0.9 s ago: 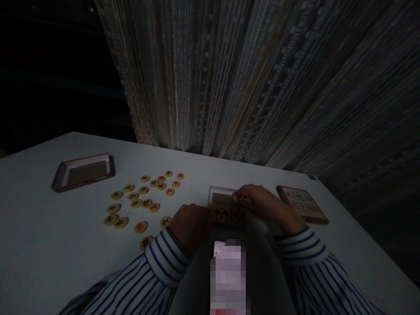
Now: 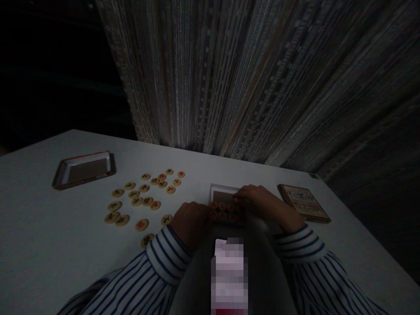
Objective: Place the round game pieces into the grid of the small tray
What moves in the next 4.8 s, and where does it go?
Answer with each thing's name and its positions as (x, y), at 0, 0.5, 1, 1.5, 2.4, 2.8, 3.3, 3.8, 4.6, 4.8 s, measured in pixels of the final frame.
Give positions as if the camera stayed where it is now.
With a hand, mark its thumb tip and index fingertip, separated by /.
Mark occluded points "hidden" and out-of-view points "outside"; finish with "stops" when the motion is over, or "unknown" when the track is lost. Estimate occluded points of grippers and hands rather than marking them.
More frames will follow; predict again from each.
left hand: (212, 215)/(209, 219) (212, 216)/(208, 219) (212, 215)/(210, 218) (212, 215)/(209, 218) (211, 216)/(210, 217) (212, 216)/(209, 217) (212, 217)/(210, 217) (212, 213)/(212, 209) (210, 217)/(209, 215) (211, 215)/(210, 214)
right hand: (239, 200)/(234, 201) (241, 202)/(235, 202) (243, 201)/(235, 202) (242, 201)/(236, 203) (243, 201)/(234, 202) (243, 201)/(234, 201) (246, 194)/(237, 194) (245, 197)/(237, 195) (243, 203)/(236, 203) (243, 202)/(236, 201)

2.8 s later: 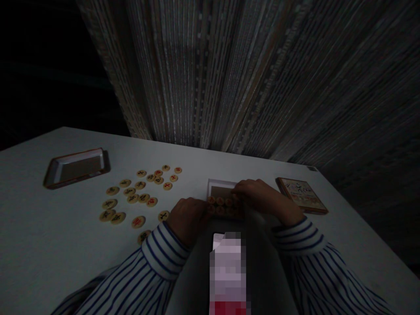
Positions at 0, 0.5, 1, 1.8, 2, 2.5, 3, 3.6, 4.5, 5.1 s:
round wooden game piece with red character: (152, 202) (152, 202) (152, 202) (152, 202) (152, 202) (152, 202) hidden hidden (152, 202) (151, 191)
left hand: (209, 211)/(207, 212) (210, 212)/(208, 212) (210, 208)/(210, 204) (208, 212)/(207, 210) (209, 210)/(208, 209) (196, 193)/(200, 190) (184, 182)/(185, 181) (138, 176)/(143, 175) (150, 208)/(156, 198) (152, 194)/(153, 185)
right hand: (241, 195)/(232, 196) (243, 189)/(235, 189) (243, 191)/(235, 190) (241, 197)/(234, 197) (241, 196)/(234, 195) (251, 173)/(242, 165) (242, 177)/(230, 170) (221, 184)/(211, 179) (200, 192)/(192, 189) (200, 194)/(192, 190)

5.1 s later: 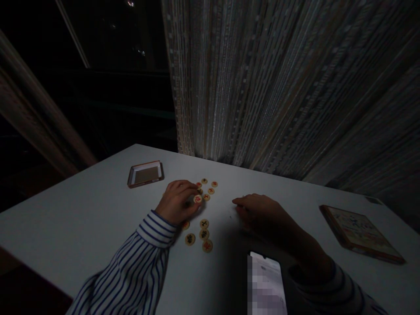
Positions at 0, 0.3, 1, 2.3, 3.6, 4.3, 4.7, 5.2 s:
round wooden game piece with red character: (198, 199) (199, 198) (207, 198) (262, 183) (267, 190) (267, 192) (267, 196) (266, 206)
left hand: (199, 202)/(200, 194) (200, 201)/(201, 193) (208, 203)/(208, 193) (270, 185)/(259, 183) (266, 188)/(263, 185) (265, 188)/(263, 183) (255, 185)/(254, 182) (249, 189)/(248, 185)
right hand: (240, 209)/(231, 204) (241, 207)/(233, 202) (264, 197)/(254, 191) (281, 191)/(270, 184) (268, 194)/(263, 186) (268, 196)/(264, 190) (270, 199)/(265, 194) (269, 208)/(265, 206)

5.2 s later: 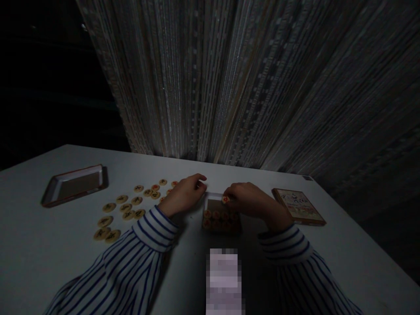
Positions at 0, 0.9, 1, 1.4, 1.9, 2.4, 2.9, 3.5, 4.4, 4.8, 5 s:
round wooden game piece with red character: (225, 199) (225, 205) stops
left hand: (206, 185)/(207, 180) (206, 191)/(207, 186) (206, 191)/(207, 187) (205, 191)/(207, 188) (205, 192)/(207, 189) (205, 192)/(205, 189) (205, 193)/(205, 189) (205, 192)/(205, 189) (201, 176)/(201, 179) (189, 169)/(189, 171) (170, 163)/(170, 164)
right hand: (227, 201)/(225, 199) (226, 205)/(225, 206) (227, 206)/(225, 207) (227, 206)/(224, 208) (228, 207)/(225, 207) (227, 207)/(224, 207) (228, 207)/(225, 208) (228, 207)/(225, 207) (230, 175)/(228, 173) (231, 176)/(221, 170) (231, 177)/(220, 170)

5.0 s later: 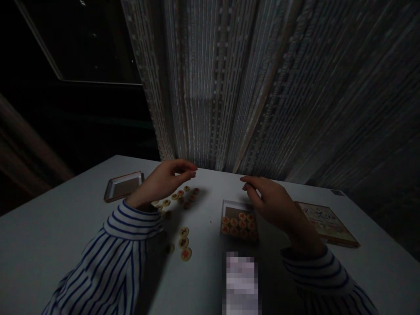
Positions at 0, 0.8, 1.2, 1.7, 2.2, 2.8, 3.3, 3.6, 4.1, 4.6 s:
round wooden game piece with red character: hidden hidden hidden (180, 188) (186, 171) (202, 176) (227, 180) (232, 181) (234, 184) (237, 185)
left hand: (198, 174)/(196, 173) (182, 186)/(179, 180) (183, 190)/(179, 188) (183, 191)/(181, 188) (189, 175)/(191, 166) (208, 179)/(206, 176) (225, 176)/(222, 177) (227, 178)/(228, 177) (232, 181)/(232, 181) (233, 184)/(234, 181)
right hand: (248, 187)/(239, 180) (219, 183)/(214, 179) (222, 183)/(216, 179) (222, 183)/(218, 178) (223, 184)/(217, 178) (243, 184)/(236, 179) (253, 184)/(244, 178) (249, 185)/(240, 179) (240, 188)/(232, 182) (242, 190)/(233, 181)

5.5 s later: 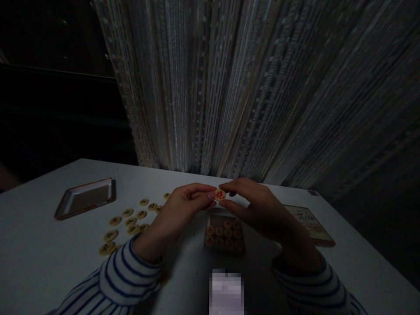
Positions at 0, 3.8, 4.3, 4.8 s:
round wooden game piece with red character: (220, 194) (218, 222) stops
right hand: (223, 202)/(217, 191) (224, 222)/(222, 223) (226, 220)/(222, 218) (230, 201)/(229, 204)

